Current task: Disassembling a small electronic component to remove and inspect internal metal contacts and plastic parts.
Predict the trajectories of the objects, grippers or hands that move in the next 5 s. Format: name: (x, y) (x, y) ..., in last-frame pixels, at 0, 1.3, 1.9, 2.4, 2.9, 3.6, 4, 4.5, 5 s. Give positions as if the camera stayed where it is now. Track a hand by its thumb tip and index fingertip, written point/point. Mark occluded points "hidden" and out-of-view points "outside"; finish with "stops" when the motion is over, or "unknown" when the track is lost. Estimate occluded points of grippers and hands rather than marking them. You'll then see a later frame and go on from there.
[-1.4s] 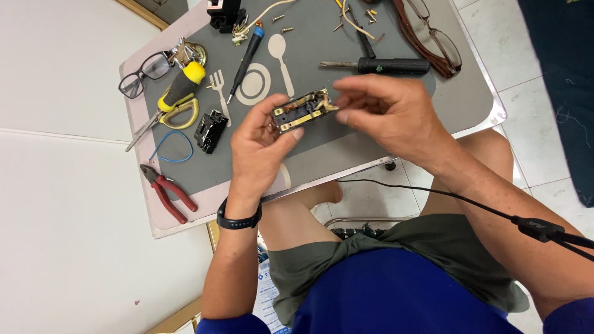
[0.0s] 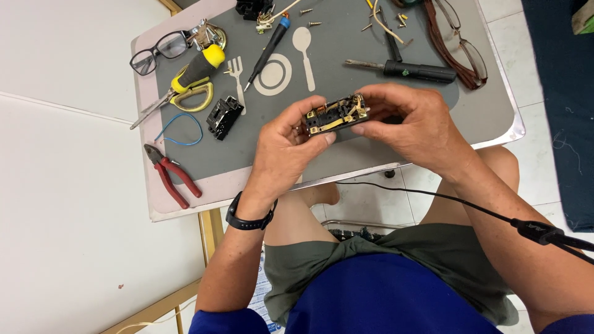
left hand: (332, 138)/(322, 98) (333, 136)/(319, 101) (330, 136)/(319, 104) (331, 137)/(321, 106) (334, 138)/(323, 101) (334, 133)/(327, 97) (337, 132)/(324, 95) (341, 117)/(329, 101) (343, 123)/(335, 104)
right hand: (354, 133)/(355, 97) (362, 111)/(361, 111) (364, 109)/(360, 106) (365, 110)/(361, 109) (367, 116)/(364, 116) (366, 116)/(368, 106) (367, 113)/(367, 99) (370, 117)/(374, 100) (369, 122)/(372, 103)

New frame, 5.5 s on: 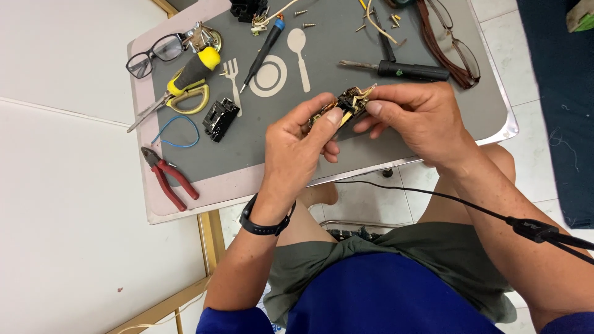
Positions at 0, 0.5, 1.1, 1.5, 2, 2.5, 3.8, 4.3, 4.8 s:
small brass and white latch mechanism: (260, 25) (260, 25) (260, 25) (260, 25) (260, 25) (260, 25) (260, 25) (260, 25) (251, 35)
left hand: (335, 115)/(330, 98) (328, 118)/(321, 92) (326, 119)/(321, 103) (318, 119)/(318, 101) (260, 145)/(258, 133) (275, 129)/(276, 136) (257, 28)/(258, 30) (231, 42)/(243, 21) (235, 46)/(253, 33)
right hand: (367, 107)/(362, 94) (370, 105)/(364, 91) (369, 104)/(362, 90) (353, 124)/(354, 81) (349, 132)/(346, 99) (349, 133)/(346, 104) unknown

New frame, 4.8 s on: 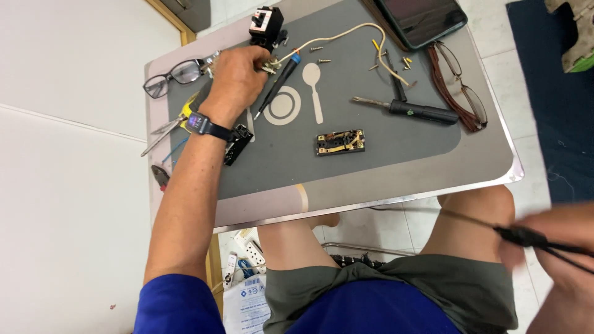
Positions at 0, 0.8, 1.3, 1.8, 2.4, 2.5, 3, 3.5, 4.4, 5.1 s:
open black switch housing with brass contacts: (340, 142) (340, 142) (335, 143) (335, 100) (340, 105) stops
small brass and white latch mechanism: (270, 67) (245, 62) (286, 144) (293, 152) (293, 152) (293, 152) (307, 141) (313, 133) (316, 128) (318, 127)
left hand: (254, 75)/(271, 65) (238, 73)/(238, 36) (281, 157)/(280, 115) (258, 71)/(253, 78) (259, 62)/(266, 67) (255, 61)/(263, 69) (276, 165)/(282, 163) (312, 145)/(319, 120) (308, 134)/(309, 119) (301, 136)/(309, 124)
right hand: (528, 230)/(503, 265) (364, 75)/(361, 77) (319, 160)/(312, 129) (330, 105)/(330, 108) (306, 166)/(295, 128) (305, 162)/(295, 133) (317, 142)/(319, 144) (314, 130)/(310, 129) (318, 132)/(315, 124) (318, 131)/(312, 130)

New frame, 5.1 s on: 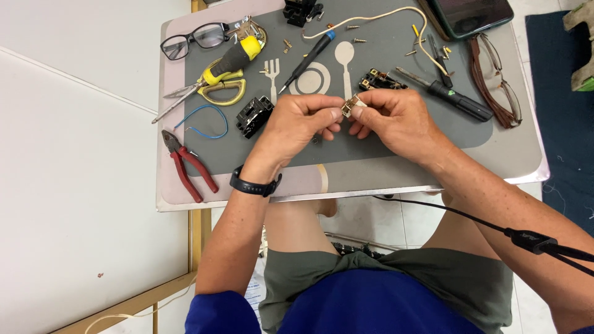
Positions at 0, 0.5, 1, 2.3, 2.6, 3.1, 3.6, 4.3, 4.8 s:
small brass and white latch mechanism: (352, 108) (352, 110) (353, 105) (370, 137) stops
small black plastic toggle lever: (316, 11) (316, 11) (316, 11) (316, 11) (316, 11) hidden hidden (364, 97) (358, 102)
left hand: (335, 114)/(344, 102) (336, 113)/(342, 111) (310, 112)/(319, 100) (312, 148)/(303, 152) (311, 139)/(306, 155) (302, 8)/(315, 8) (297, 11)/(301, 11) (315, 144)/(312, 140) (319, 147)/(314, 155)
right hand: (354, 110)/(347, 110) (352, 114)/(346, 112) (359, 108)/(353, 105) (371, 132)/(370, 127) (369, 132)/(377, 112) (412, 130)/(413, 112) (428, 123)/(420, 111) (370, 105)/(371, 104) (374, 117)/(372, 92)

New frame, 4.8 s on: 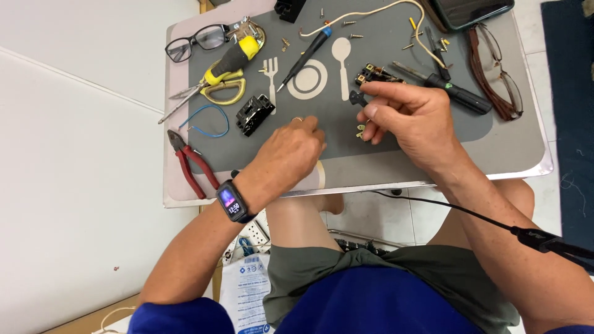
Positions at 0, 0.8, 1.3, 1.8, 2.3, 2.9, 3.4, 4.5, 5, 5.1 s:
small black plastic toggle lever: (357, 97) (339, 99) (333, 97) (342, 95) (340, 95) (333, 104) (330, 108) (327, 98) (329, 105) (329, 108)
tiny metal spring: (314, 138) (314, 138) (312, 133) (310, 127) (314, 118) (320, 104) (320, 107) hidden hidden hidden
left hand: (316, 143)/(312, 151) (301, 132)/(309, 121) (291, 142)/(299, 146) (298, 134)/(300, 133) (299, 115)/(317, 104) (316, 113)/(315, 94) (316, 112)/(318, 97) (321, 103)/(319, 99) (322, 102)/(322, 102) (322, 102)/(316, 99)
right hand: (368, 111)/(365, 87) (347, 96)/(338, 94) (340, 92)/(332, 92) (349, 86)/(340, 89) (350, 92)/(341, 84) (346, 96)/(336, 93) (344, 98)/(332, 94) (336, 99)/(333, 90) (335, 107)/(336, 99) (334, 109)/(337, 100)

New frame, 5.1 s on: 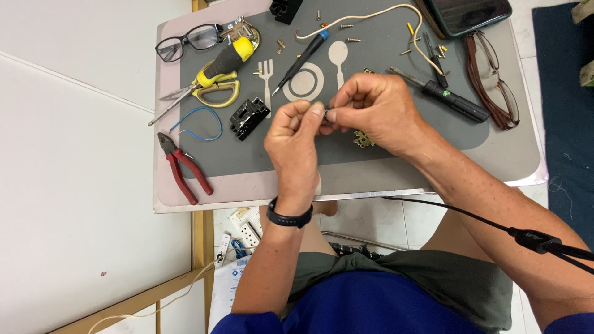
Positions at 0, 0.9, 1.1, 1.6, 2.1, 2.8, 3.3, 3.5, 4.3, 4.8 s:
small brass and white latch mechanism: (363, 139) (363, 139) (363, 139) (363, 139) (363, 139) (361, 134) (363, 123) (362, 125) (339, 134) (327, 139)
small black plastic toggle lever: (326, 113) (325, 119) (327, 111) (327, 109) (428, 94) (386, 123) (378, 109) (370, 111) (368, 97) (372, 102)
left hand: (319, 108)/(313, 104) (316, 116)/(321, 112) (318, 110)/(323, 105) (321, 118)/(321, 106) (354, 130)/(360, 98) (354, 133)/(367, 123) (357, 115)/(357, 88) (357, 115)/(360, 100) (339, 128)/(352, 110) (329, 154)/(323, 123)
right hand: (331, 115)/(334, 106) (331, 118)/(324, 109) (334, 112)/(330, 98) (334, 113)/(338, 84) (435, 96)/(436, 97) (394, 122)/(394, 120) (385, 108)/(383, 107) (379, 107)/(376, 108) (375, 95)/(372, 96) (380, 100)/(378, 102)

